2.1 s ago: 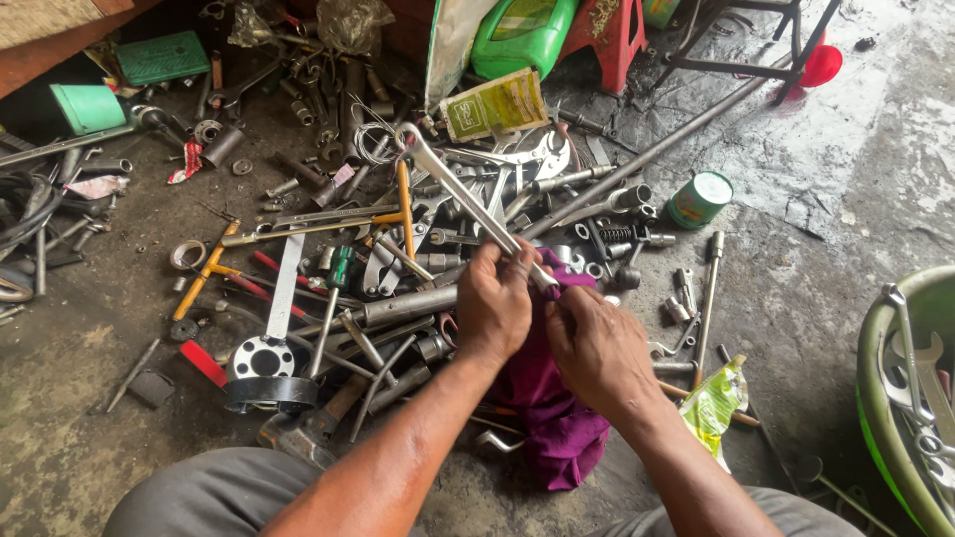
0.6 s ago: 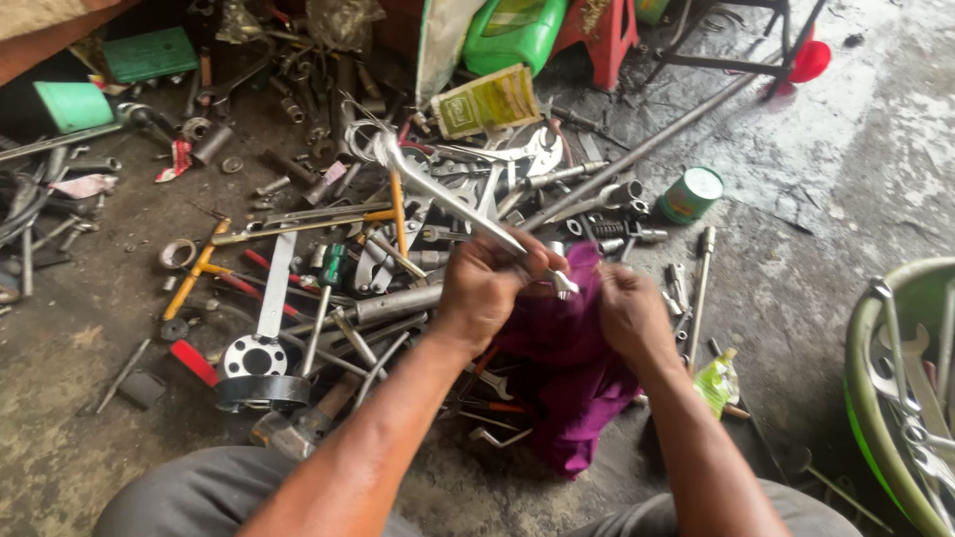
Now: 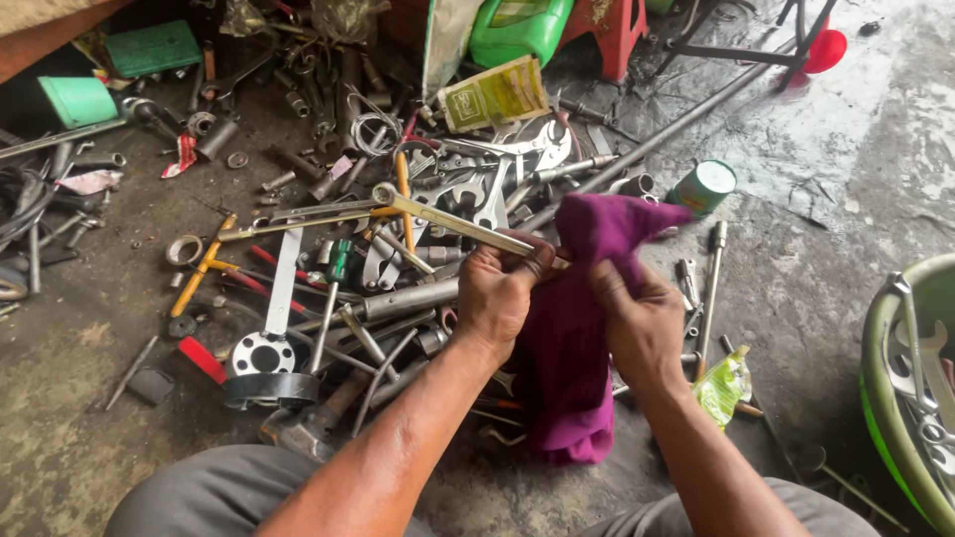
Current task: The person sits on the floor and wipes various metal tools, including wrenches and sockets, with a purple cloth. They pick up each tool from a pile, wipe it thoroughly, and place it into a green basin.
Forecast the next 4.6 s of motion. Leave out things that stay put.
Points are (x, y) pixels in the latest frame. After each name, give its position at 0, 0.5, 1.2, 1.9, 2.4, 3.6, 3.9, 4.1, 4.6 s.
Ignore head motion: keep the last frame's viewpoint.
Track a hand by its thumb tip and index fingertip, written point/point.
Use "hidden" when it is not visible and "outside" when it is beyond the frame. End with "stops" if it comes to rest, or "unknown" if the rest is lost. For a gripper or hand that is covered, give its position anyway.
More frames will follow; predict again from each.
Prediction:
purple cloth: (582, 321) (571, 335) (558, 371) (576, 381) (566, 376) (626, 343) (625, 344) (604, 366) (583, 362)
silver combination wrench: (470, 228) (484, 233) (480, 288) (559, 335) (542, 322) (601, 310) (590, 303) (579, 297) (564, 276)
left hand: (550, 255)/(552, 250) (436, 205)/(463, 204) (361, 168)/(412, 212) (483, 218)/(534, 265) (466, 207)/(522, 256) (604, 306)/(605, 343) (579, 306)/(576, 342) (579, 297)/(573, 318) (566, 262)/(561, 296)
right hand: (594, 273)/(589, 262) (574, 286)/(560, 281) (540, 345)/(579, 372) (546, 336)/(533, 339) (535, 334)/(540, 351) (690, 265)/(669, 249) (674, 263)/(656, 267) (625, 315)/(619, 324) (625, 287)/(619, 283)

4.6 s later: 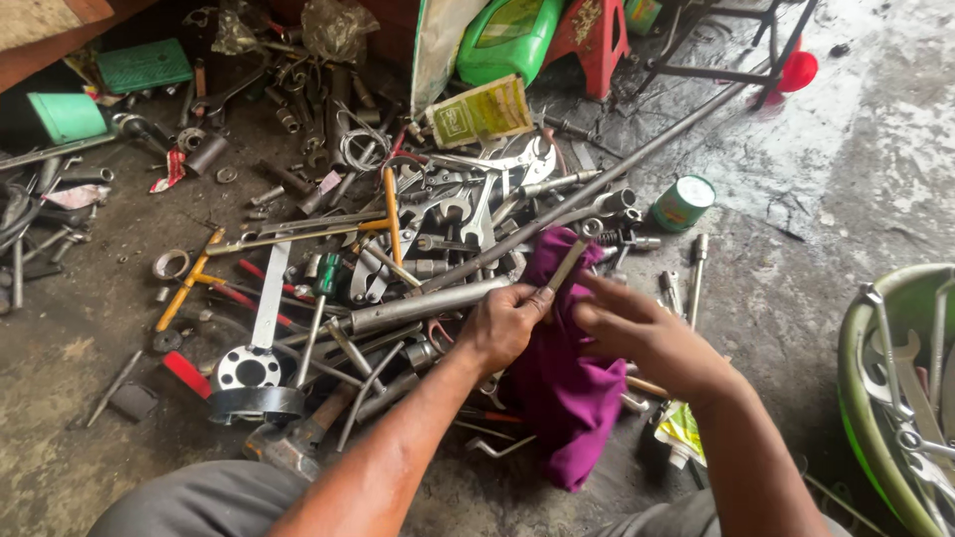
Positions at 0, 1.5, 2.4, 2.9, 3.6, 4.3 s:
purple cloth: (567, 373) (515, 307) (514, 317) (567, 342) (560, 338) (557, 341)
silver combination wrench: (549, 288) (886, 387) stops
offset double ring spanner: hidden hidden (578, 385) (622, 309) (595, 316) (597, 325)
left hand: (549, 275)/(545, 308) (388, 172)/(403, 189) (477, 303)/(492, 307) (572, 358)/(594, 345) (563, 347)/(566, 335) (567, 360)/(578, 334)
right hand: (607, 298)/(602, 295) (664, 285)/(695, 258) (586, 363)/(579, 357) (643, 256)/(637, 263) (620, 265)/(610, 273) (619, 267)/(609, 270)

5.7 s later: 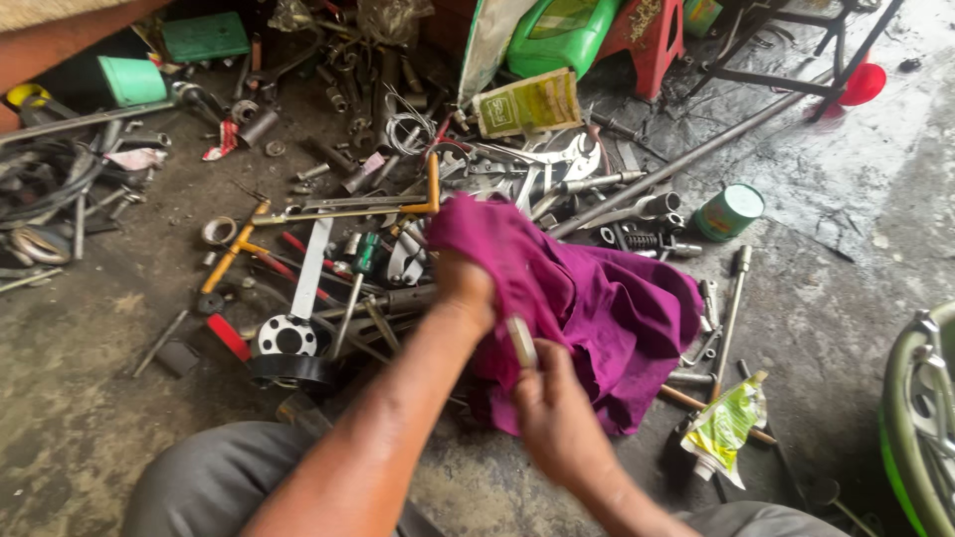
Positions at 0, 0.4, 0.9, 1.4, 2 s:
purple cloth: (567, 313) (593, 318) (552, 301) (548, 331) (525, 298)
offset double ring spanner: (521, 340) (564, 221) (532, 315) (585, 306) (652, 233)
left hand: (472, 208)/(483, 221) (558, 240)/(565, 260) (455, 193)/(468, 204) (507, 296)/(503, 295) (499, 273)/(495, 270)
right hand: (522, 376)/(526, 356) (579, 327)/(584, 335) (563, 371)/(556, 308) (659, 334)/(643, 316) (672, 287)/(651, 325)

